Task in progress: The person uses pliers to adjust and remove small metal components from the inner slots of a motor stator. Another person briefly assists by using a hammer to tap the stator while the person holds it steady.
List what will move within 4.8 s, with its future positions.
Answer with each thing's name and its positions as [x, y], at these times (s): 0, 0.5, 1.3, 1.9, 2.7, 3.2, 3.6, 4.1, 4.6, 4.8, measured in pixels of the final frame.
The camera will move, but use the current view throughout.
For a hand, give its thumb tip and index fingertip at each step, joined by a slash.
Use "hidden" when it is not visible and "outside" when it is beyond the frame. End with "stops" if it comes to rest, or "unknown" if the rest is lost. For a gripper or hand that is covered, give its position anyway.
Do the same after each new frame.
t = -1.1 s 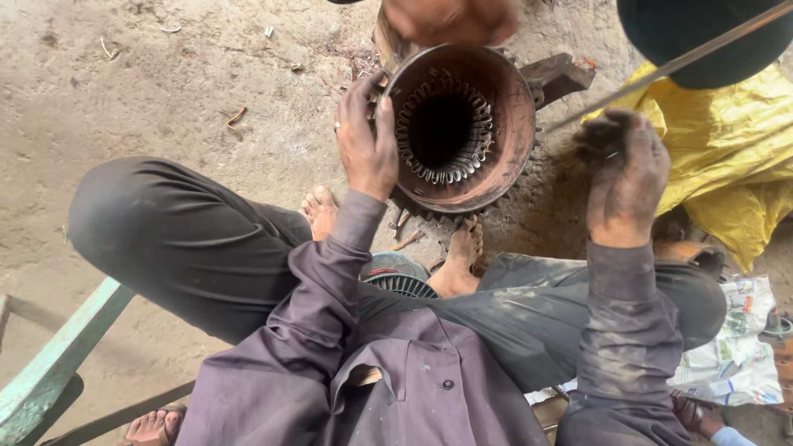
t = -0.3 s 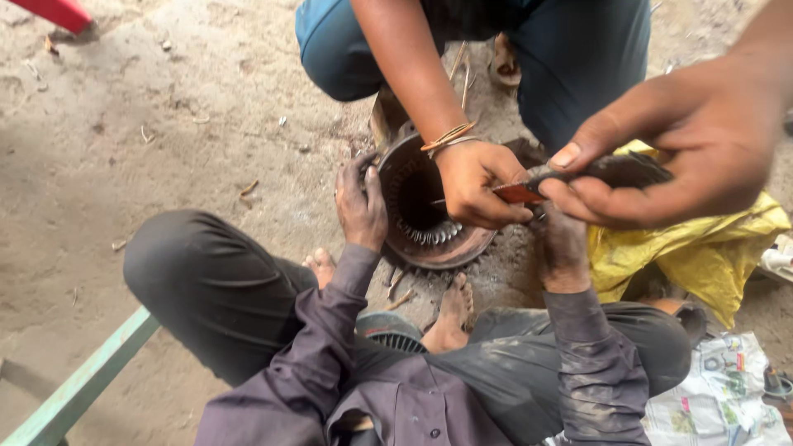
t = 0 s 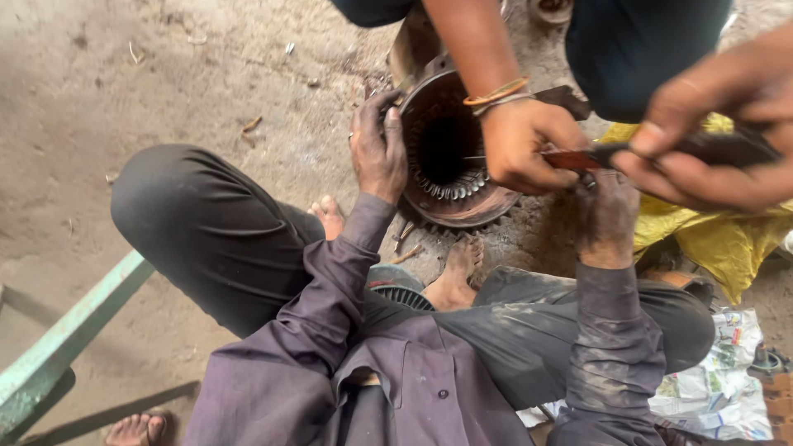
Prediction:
right hand: [606, 153]/[595, 147] [582, 160]/[569, 150] [583, 151]/[578, 135] [582, 144]/[571, 127] [601, 149]/[579, 134] [713, 155]/[671, 134] [671, 159]/[640, 146] [665, 158]/[636, 151] [699, 214]/[715, 198] [695, 181]/[705, 159]

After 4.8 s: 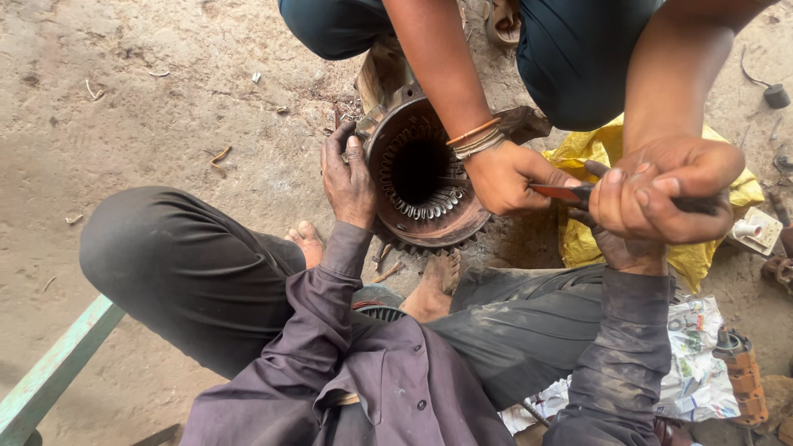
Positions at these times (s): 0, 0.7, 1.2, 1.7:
right hand: [645, 201]/[651, 182] [625, 219]/[621, 184] [601, 161]/[587, 182] [609, 182]/[591, 190]

